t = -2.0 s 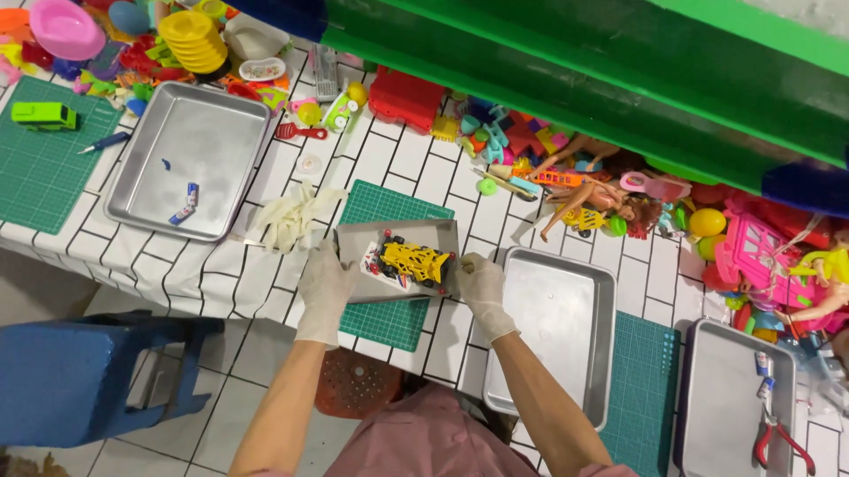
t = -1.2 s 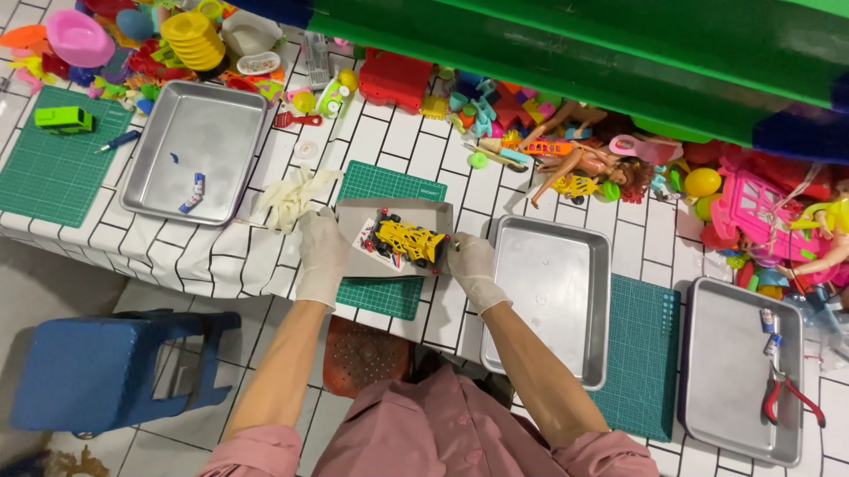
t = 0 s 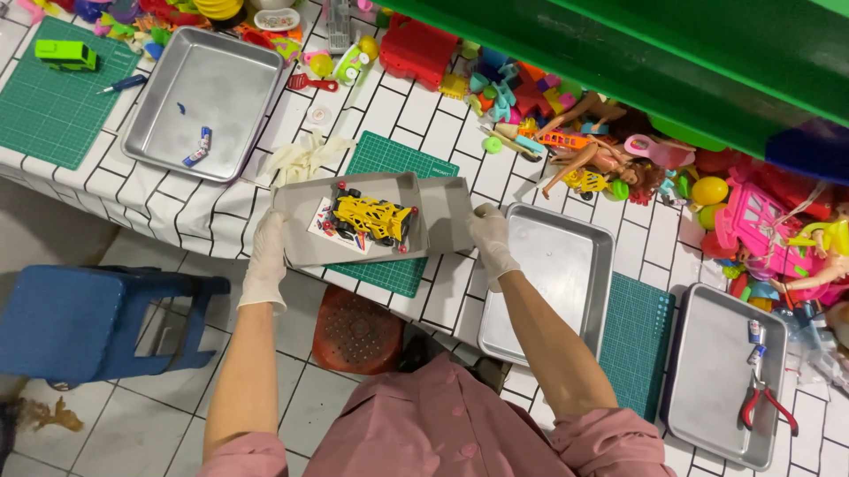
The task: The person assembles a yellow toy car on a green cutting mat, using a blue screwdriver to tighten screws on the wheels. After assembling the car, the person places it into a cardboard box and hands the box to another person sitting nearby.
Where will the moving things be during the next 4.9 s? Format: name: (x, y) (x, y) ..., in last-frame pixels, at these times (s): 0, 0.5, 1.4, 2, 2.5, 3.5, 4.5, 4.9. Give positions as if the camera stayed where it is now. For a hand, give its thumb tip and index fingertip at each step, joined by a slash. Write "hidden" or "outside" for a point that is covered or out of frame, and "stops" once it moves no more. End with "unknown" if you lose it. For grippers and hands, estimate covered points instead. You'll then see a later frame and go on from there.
grey cardboard box base: (349, 220) (390, 219) (374, 237) (344, 239) hidden hidden hidden hidden
printed cardboard box lid: (446, 215) (497, 189) (422, 210) (402, 224) (395, 224) stops
yellow toy car: (371, 217) (414, 215) (399, 224) hidden hidden hidden hidden hidden
left hand: (293, 211)/(286, 208) (341, 218)/(342, 209) (340, 235)/(342, 226) (363, 248)/(341, 243) (362, 249)/(338, 239) (365, 268)/(351, 264) (351, 258)/(319, 254) (349, 246)/(339, 239)
right hand: (464, 213)/(471, 208) (520, 187)/(544, 159) (422, 228)/(433, 206) (441, 208)/(454, 190) (444, 207)/(452, 193) (430, 212)/(442, 200) (424, 216)/(438, 207) (430, 218)/(439, 210)

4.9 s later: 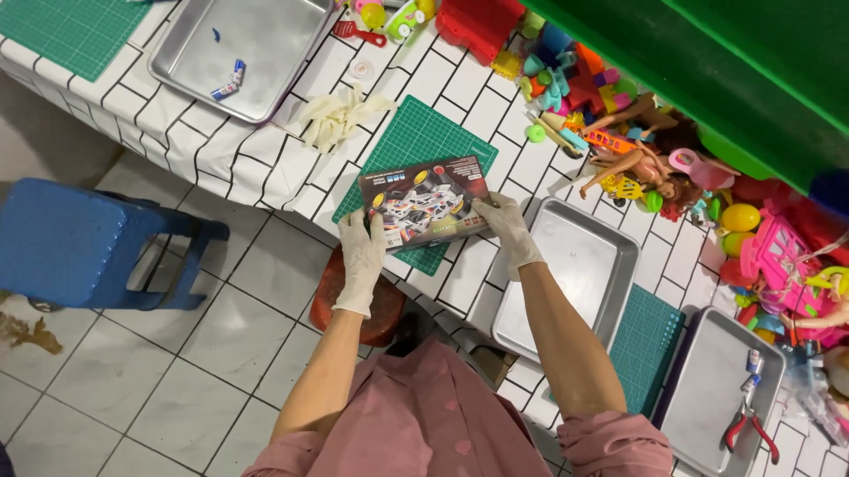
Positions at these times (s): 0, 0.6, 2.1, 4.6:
printed cardboard box lid: (426, 203) (649, 343) outside outside
left hand: (377, 217)/(367, 208) (535, 264)/(527, 239) outside outside
right hand: (463, 201)/(472, 195) (604, 358)/(611, 335) outside outside

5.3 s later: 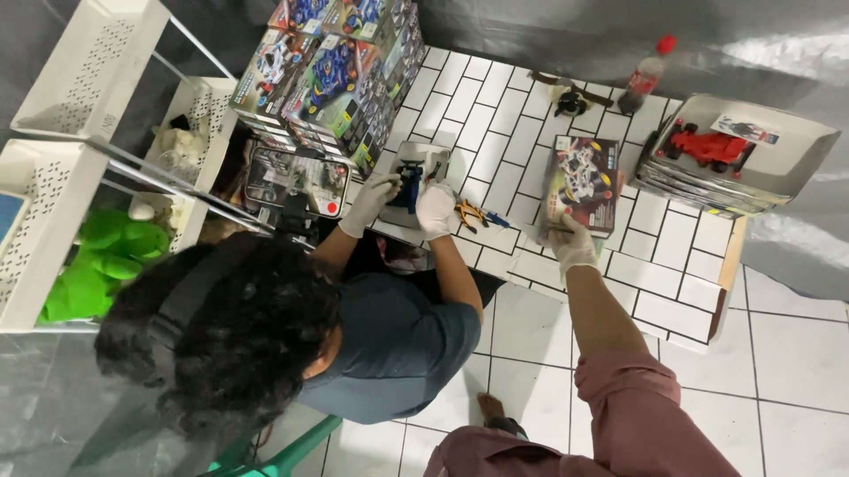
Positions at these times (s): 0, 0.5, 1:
printed cardboard box lid: (584, 184) (594, 232) (608, 284)
left hand: (394, 185)/(401, 174) (352, 470)/(353, 446) outside
right hand: (564, 207)/(564, 215) (594, 245)/(599, 237) (465, 476)/(460, 474)

